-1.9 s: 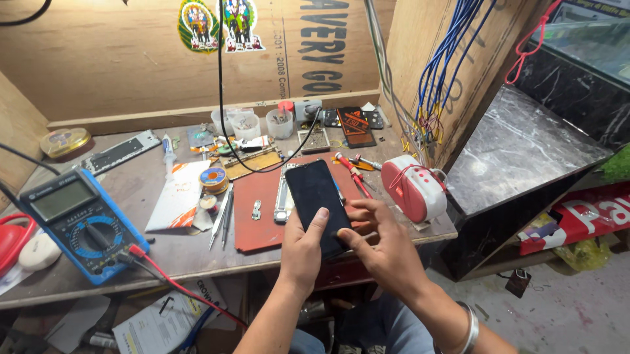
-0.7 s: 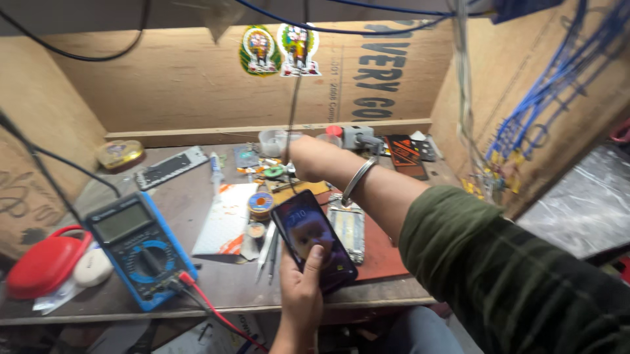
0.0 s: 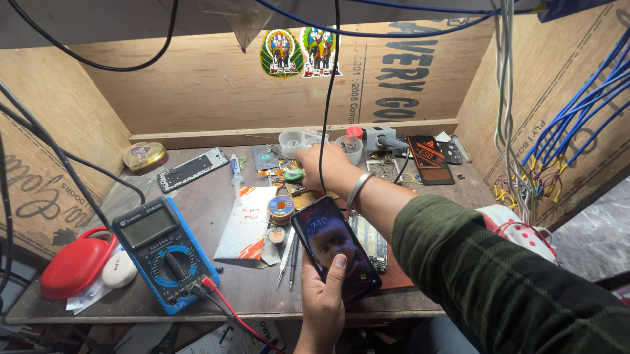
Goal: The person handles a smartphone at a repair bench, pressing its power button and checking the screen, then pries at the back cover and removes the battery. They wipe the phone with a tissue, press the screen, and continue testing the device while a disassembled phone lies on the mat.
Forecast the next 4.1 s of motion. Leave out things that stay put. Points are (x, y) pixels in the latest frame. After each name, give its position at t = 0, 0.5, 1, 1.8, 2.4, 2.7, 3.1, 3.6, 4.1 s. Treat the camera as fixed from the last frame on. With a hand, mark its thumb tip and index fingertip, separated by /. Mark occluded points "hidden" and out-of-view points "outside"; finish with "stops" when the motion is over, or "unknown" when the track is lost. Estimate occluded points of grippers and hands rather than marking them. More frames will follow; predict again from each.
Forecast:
black smartphone: (336, 250) (332, 248) (337, 249) (340, 249) (351, 282) (360, 283) stops
glue tube with white nozzle: hidden (373, 138) (394, 193) (425, 274) (431, 330) (415, 348) stops
left hand: (341, 256)/(333, 234) (335, 255)/(333, 236) (345, 257)/(341, 237) (341, 256)/(341, 232) (320, 272)/(375, 265) (325, 269)/(385, 264) (334, 269)/(390, 265) stops
right hand: (306, 179)/(303, 165) (379, 96)/(364, 119) (404, 233)/(410, 237) (432, 274)/(417, 246) (435, 330)/(418, 308) (419, 351)/(409, 328) (413, 351)/(402, 330) (411, 349)/(404, 331) (412, 351)/(410, 335)

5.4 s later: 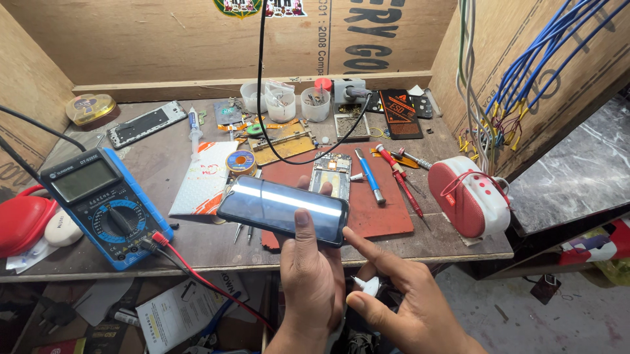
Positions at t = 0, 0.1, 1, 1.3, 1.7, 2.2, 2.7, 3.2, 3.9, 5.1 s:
black smartphone: (283, 210) (282, 210) (293, 215) (292, 207) (306, 220) (311, 223) (310, 222) (310, 221) (310, 220) (324, 222)
glue tube with white nozzle: (374, 288) (374, 290) (390, 280) (398, 261) (408, 257) (402, 267) (403, 267) (394, 274) (393, 276) (377, 264)
left hand: (295, 212)/(308, 183) (294, 212)/(307, 184) (285, 217)/(314, 194) (278, 220)/(299, 208) (277, 231)/(291, 220) (280, 233)/(294, 226) (279, 231)/(292, 222) (279, 230)/(297, 224) (280, 231)/(296, 221) (325, 239)/(301, 212)
right hand: (356, 305)/(351, 235) (356, 306)/(348, 238) (404, 285)/(373, 215) (418, 250)/(377, 200) (430, 250)/(382, 196) (421, 267)/(374, 210) (401, 275)/(375, 210) (375, 290)/(379, 214) (369, 289)/(392, 208) (351, 270)/(373, 194)

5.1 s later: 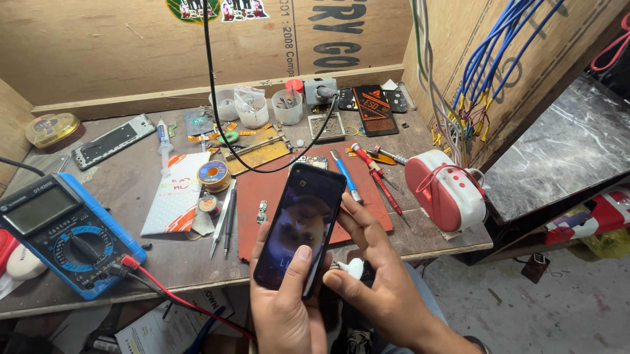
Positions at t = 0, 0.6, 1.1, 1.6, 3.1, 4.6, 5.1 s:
black smartphone: (300, 230) (313, 254) (301, 251) (317, 252) (315, 251) (320, 254) (321, 254)
glue tube with white nozzle: (355, 268) (360, 257) (356, 296) (355, 256) (363, 252) (366, 259) (367, 260)
left hand: (303, 247)/(278, 220) (311, 263)/(295, 232) (304, 259)/(279, 232) (315, 262)/(288, 232) (318, 266)/(291, 229) stops
right hand: (328, 279)/(349, 197) (334, 267)/(335, 196) (327, 311)/(332, 241) (323, 267)/(332, 194) (371, 253)/(363, 239) (374, 257)/(365, 249) (376, 258)/(366, 249)

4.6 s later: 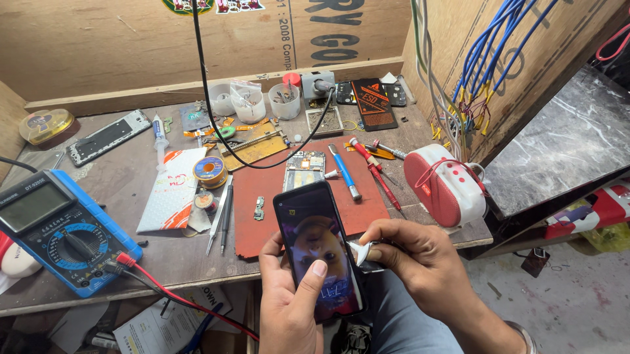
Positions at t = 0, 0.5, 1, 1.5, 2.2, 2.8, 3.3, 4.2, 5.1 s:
black smartphone: (318, 251) (319, 250) (316, 249) (313, 251) (315, 254) (307, 253) (321, 260) (326, 267) (321, 262)
glue tube with white nozzle: (364, 255) (365, 256) (366, 261) (401, 249) (387, 264) (399, 301) (400, 265) (379, 264) (386, 248)
left hand: (321, 264)/(291, 226) (319, 263)/(291, 224) (320, 261)/(290, 227) (313, 258)/(289, 231) (315, 261)/(286, 230) (307, 259)/(282, 232) (316, 262)/(298, 234) (319, 272)/(296, 239) (314, 266)/(294, 232)
right hand: (372, 253)/(363, 245) (374, 254)/(364, 245) (374, 259)/(365, 252) (413, 251)/(396, 232) (385, 274)/(336, 223) (394, 296)/(351, 273) (410, 247)/(354, 214) (388, 261)/(345, 220) (386, 239)/(348, 193)

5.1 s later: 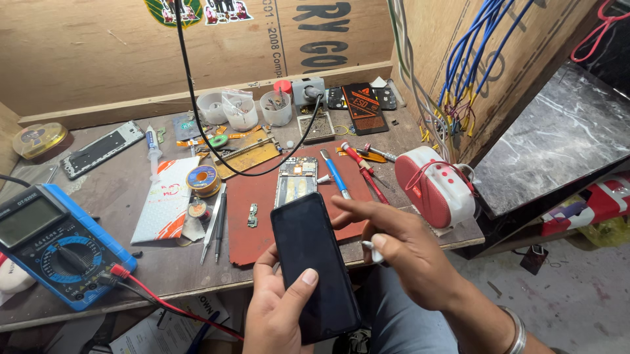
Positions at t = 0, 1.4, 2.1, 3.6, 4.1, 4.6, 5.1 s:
black smartphone: (315, 267) (294, 268) (313, 278) (317, 277) (318, 281) (319, 283) (322, 285)
glue tube with white nozzle: (377, 251) (362, 331) (349, 254) (377, 265) (362, 273) stops
left hand: (308, 272)/(288, 238) (295, 271)/(268, 248) (311, 282)/(285, 251) (318, 265)/(298, 240) (328, 271)/(304, 237) (331, 274)/(306, 239) (335, 277)/(309, 241)
right hand: (377, 242)/(339, 198) (371, 318)/(333, 272) (352, 241)/(320, 202) (385, 266)/(376, 247) (369, 278)/(358, 264) (369, 279)/(360, 268) (369, 277)/(360, 270)

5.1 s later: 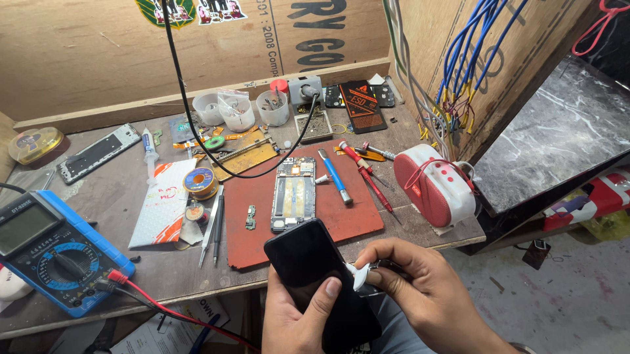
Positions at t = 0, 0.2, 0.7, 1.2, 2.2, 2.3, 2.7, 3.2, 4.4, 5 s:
black smartphone: (322, 286) (322, 287) (321, 287) (317, 284) (309, 278) (297, 277) (307, 279) (311, 280) (302, 275) (290, 269)
glue tube with white nozzle: (362, 277) (362, 278) (366, 284) (371, 293) (389, 308) (392, 321) (417, 311) (398, 303) (381, 311) (387, 325)
left hand: (335, 279)/(308, 242) (335, 280)/(308, 241) (334, 279)/(307, 240) (328, 274)/(304, 240) (318, 264)/(296, 237) (307, 263)/(286, 240) (305, 256)/(295, 231) (310, 261)/(297, 232) (306, 260)/(289, 235) (291, 250)/(276, 231)
right hand: (369, 278)/(360, 271) (369, 279)/(362, 271) (371, 283)/(366, 275) (378, 291)/(370, 281) (361, 321)/(339, 264) (363, 332)/(340, 282) (414, 289)/(369, 283) (408, 268)/(338, 255) (387, 333)/(344, 269) (376, 348)/(351, 278)

